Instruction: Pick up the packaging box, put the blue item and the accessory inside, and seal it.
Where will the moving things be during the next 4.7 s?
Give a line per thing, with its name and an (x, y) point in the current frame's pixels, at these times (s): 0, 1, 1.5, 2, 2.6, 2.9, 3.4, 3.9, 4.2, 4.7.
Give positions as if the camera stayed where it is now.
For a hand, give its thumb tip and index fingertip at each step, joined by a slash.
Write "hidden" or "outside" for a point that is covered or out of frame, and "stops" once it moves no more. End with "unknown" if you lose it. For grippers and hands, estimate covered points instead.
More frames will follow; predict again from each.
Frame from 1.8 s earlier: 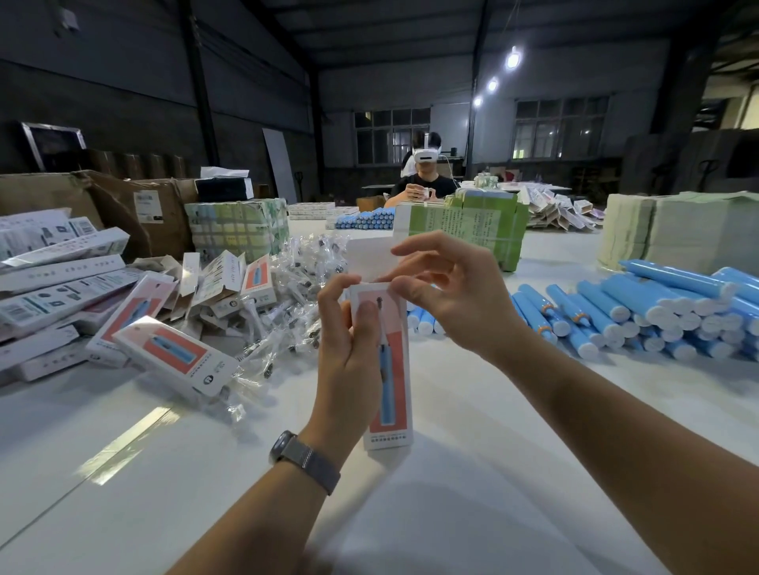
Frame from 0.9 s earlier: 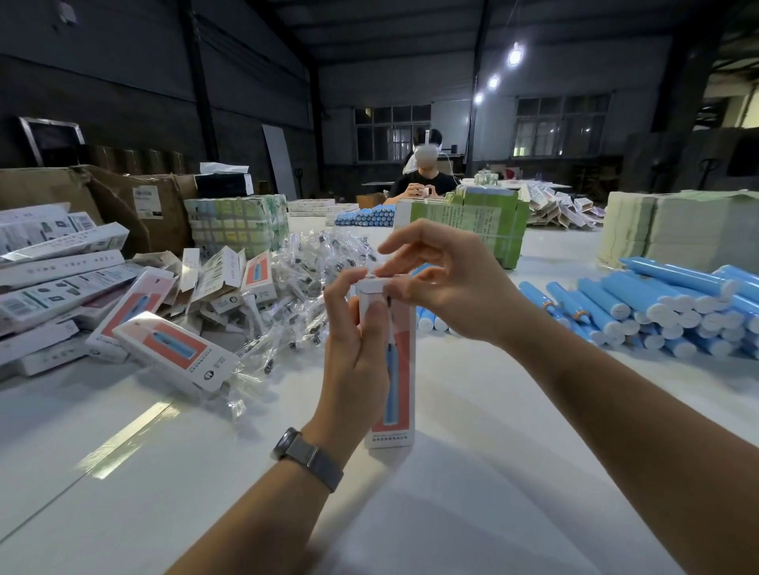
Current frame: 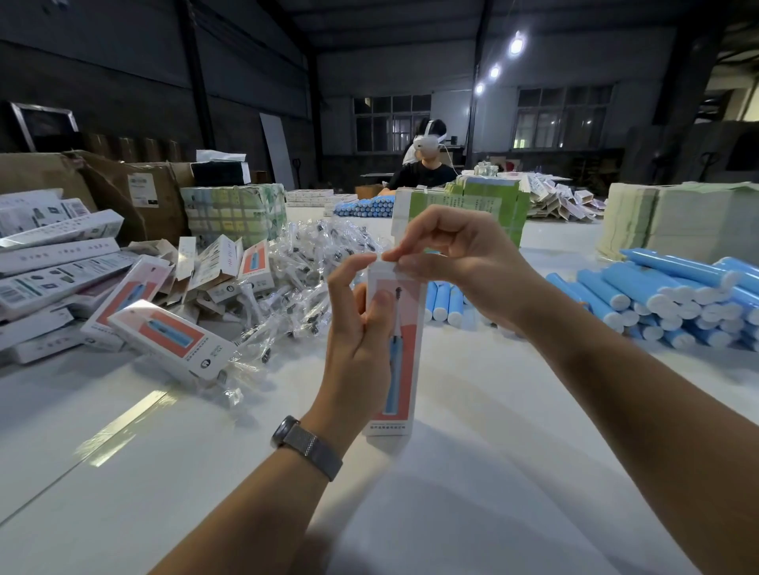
white and pink toothbrush box: (395, 350) (428, 348) outside hidden hidden hidden hidden hidden hidden hidden
white and pink toothbrush box: (172, 339) (172, 339) (172, 339) (172, 339) (172, 339) (156, 332) (384, 348) (392, 303) (387, 334) (405, 335)
left hand: (385, 288)/(387, 264) (412, 336)/(412, 262) unknown
right hand: (396, 268)/(404, 252) (396, 299)/(402, 244) outside outside (323, 287)/(312, 280) (343, 299)/(333, 293) (362, 334)/(347, 264) (396, 279)/(380, 287) (481, 286)/(477, 285) (442, 306)/(455, 312)

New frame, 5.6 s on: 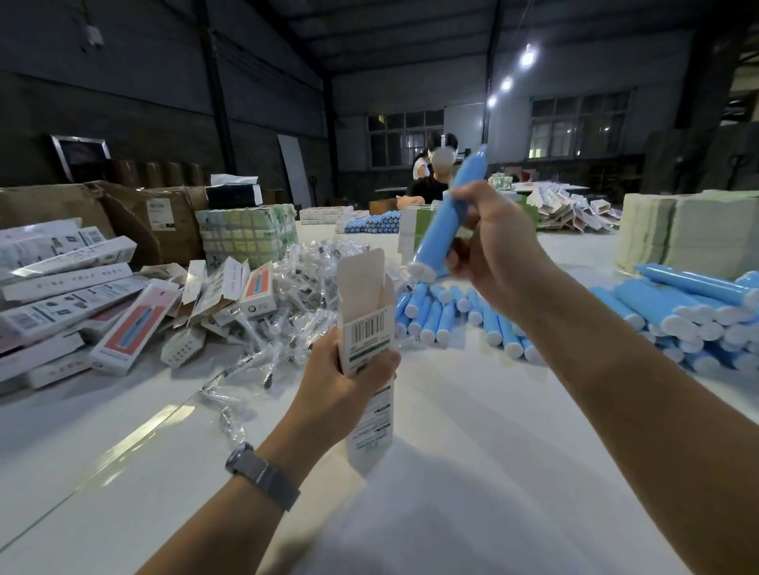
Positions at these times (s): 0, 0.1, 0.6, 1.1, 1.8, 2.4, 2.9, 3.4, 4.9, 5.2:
white and pink toothbrush box: (369, 362) (364, 362) (357, 361) (311, 351) (315, 348) (327, 344) (323, 352) (327, 363) (356, 385) (358, 385)
blue toothbrush handle: (448, 216) (424, 197) (375, 224) hidden hidden hidden hidden hidden hidden hidden
brush head in clear wrapper: hidden hidden hidden hidden (384, 320) (359, 233) (349, 275) hidden hidden hidden
left hand: (397, 357)/(393, 339) (397, 356)/(390, 341) (390, 351)/(389, 342) (350, 324)/(349, 320) (363, 336)/(359, 323) (368, 338)/(362, 328) (367, 334)/(363, 322) (345, 310)/(347, 294) (361, 313)/(348, 288) (370, 318)/(345, 283)
right hand: (445, 199)/(442, 198) (424, 180)/(419, 172) (356, 255)/(361, 209) (389, 297)/(380, 290) (368, 306)/(374, 315) (354, 227)/(357, 227) (352, 280)/(351, 252) (355, 287)/(343, 289) (354, 295)/(346, 280) (351, 304)/(354, 298)

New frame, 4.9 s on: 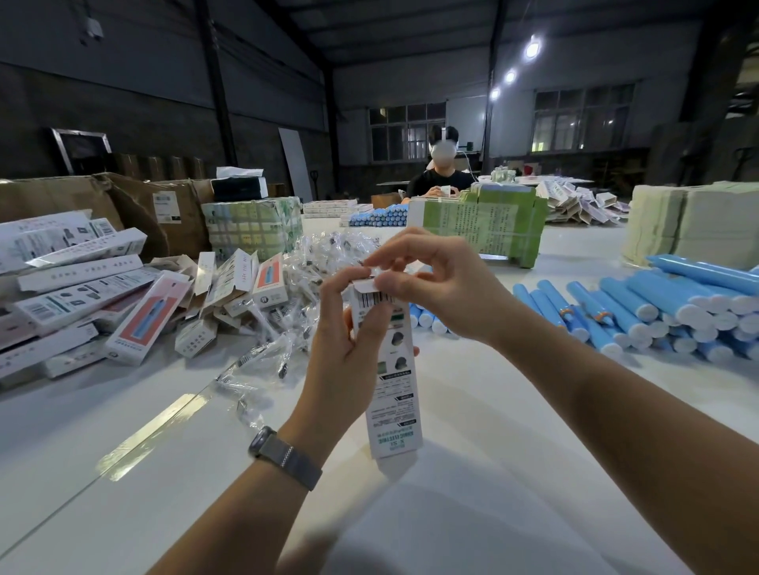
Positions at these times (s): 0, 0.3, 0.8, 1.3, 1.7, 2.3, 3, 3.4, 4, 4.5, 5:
white and pink toothbrush box: (389, 368) (391, 367) (391, 365) (386, 369) (441, 367) outside outside hidden hidden hidden hidden
white and pink toothbrush box: (148, 315) (148, 315) (148, 315) (148, 315) (148, 315) (148, 315) (148, 315) (148, 315) (157, 309) (291, 292) (414, 344)
left hand: (383, 301)/(370, 276) (392, 305)/(368, 270) (396, 307)/(378, 264) (383, 302)/(369, 290) (404, 331)/(400, 277) unknown
right hand: (375, 282)/(367, 268) (373, 291)/(376, 285) (387, 275)/(393, 275) (381, 289)/(373, 288) (394, 298)/(396, 256) outside (521, 316)/(520, 328) (280, 296)/(267, 289) (258, 336)/(247, 323) (301, 283)/(307, 256) (414, 312)/(386, 281)

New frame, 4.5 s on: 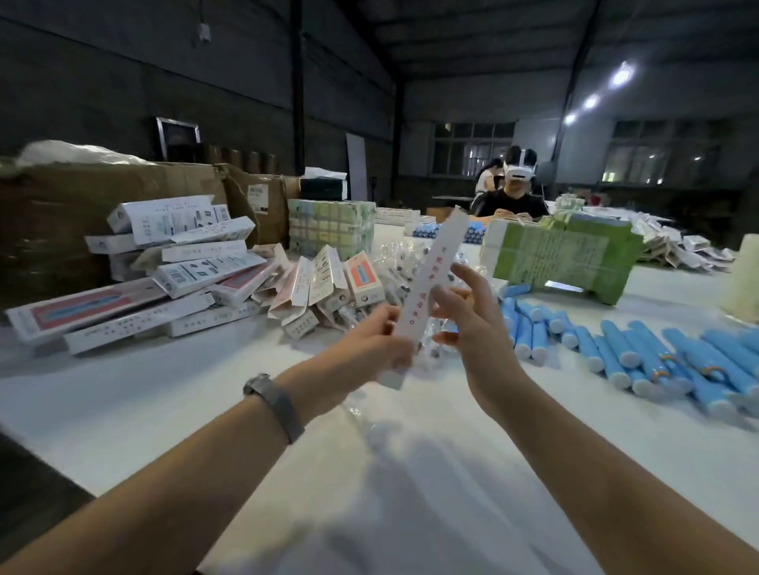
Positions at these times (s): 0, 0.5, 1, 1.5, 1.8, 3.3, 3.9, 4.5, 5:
white and pink toothbrush box: (423, 296) (537, 365) (524, 366) (535, 368) (524, 371) (423, 301) (423, 289) (516, 332) (537, 378)
blue toothbrush handle: hidden hidden hidden (662, 355) (624, 293) hidden hidden hidden hidden
left hand: (407, 359)/(421, 323) (546, 380)/(558, 339) (564, 379)/(525, 335) (562, 372)/(530, 332) (543, 359)/(516, 330) (437, 300)/(405, 281) (439, 283)/(407, 265) (528, 351)/(491, 324) (536, 361)/(513, 317)
right hand: (433, 289)/(437, 265) (532, 333)/(503, 299) (605, 357)/(610, 340) (682, 370)/(679, 350) (624, 276)/(666, 252) (413, 361)/(399, 357) (419, 326)/(413, 328) (589, 232)/(601, 229) (545, 293)/(536, 302)

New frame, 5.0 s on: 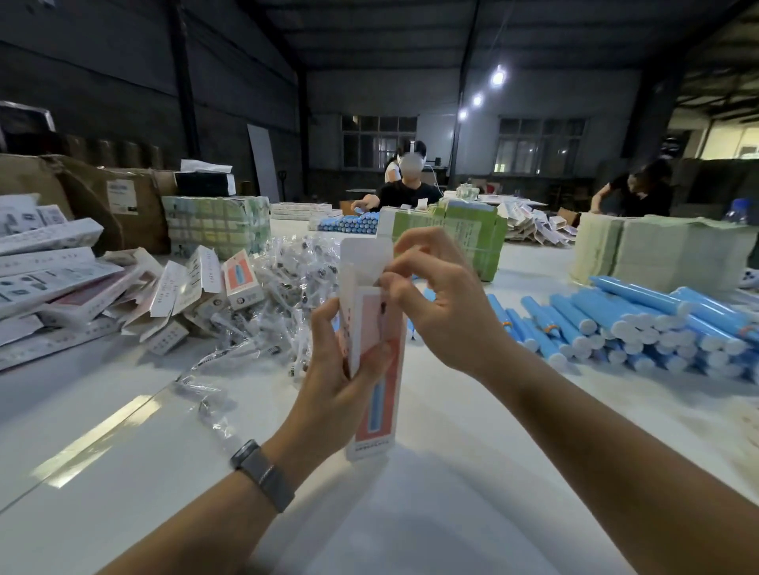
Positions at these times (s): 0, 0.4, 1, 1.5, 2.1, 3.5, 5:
white and pink toothbrush box: (372, 362) (390, 373) (396, 380) (400, 383) (405, 381) (411, 390) outside
left hand: (384, 345)/(360, 304) (389, 343)/(384, 297) (385, 353)/(386, 299) (385, 352)/(381, 292) (396, 352)/(379, 282) (393, 353)/(386, 308) (391, 370)/(423, 377)
right hand: (384, 277)/(379, 287) (396, 297)/(409, 268) (397, 304)/(408, 244) (397, 302)/(391, 288) (398, 291)/(399, 289) (412, 307)/(393, 300) (654, 347)/(652, 351)

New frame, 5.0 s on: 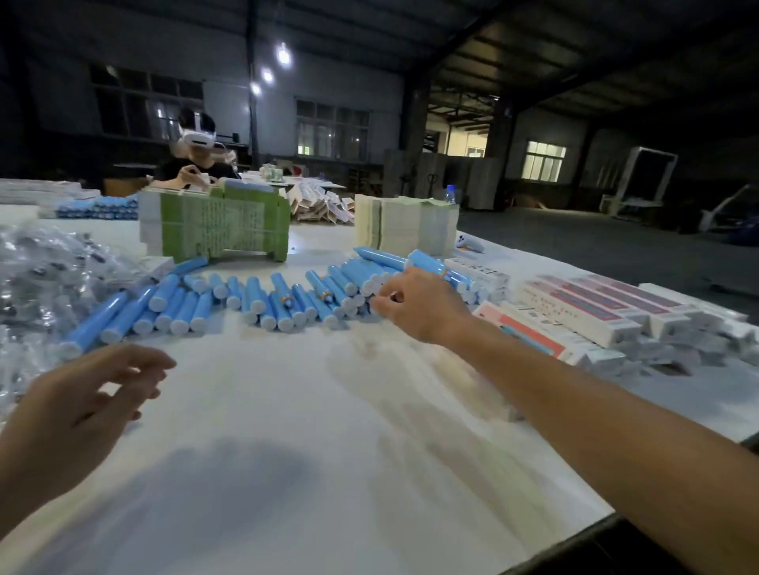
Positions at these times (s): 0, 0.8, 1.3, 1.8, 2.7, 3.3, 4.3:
white and pink toothbrush box: hidden hidden outside (73, 299) (98, 379) stops
left hand: (137, 368)/(173, 365) outside outside (37, 249)/(46, 272) (142, 356)/(158, 345) (98, 346)/(155, 327) (96, 346)/(154, 328)
right hand: (373, 296)/(377, 298) outside outside (88, 352)/(108, 258) (269, 317)/(274, 310) (273, 327)/(273, 325) (282, 317)/(288, 310)

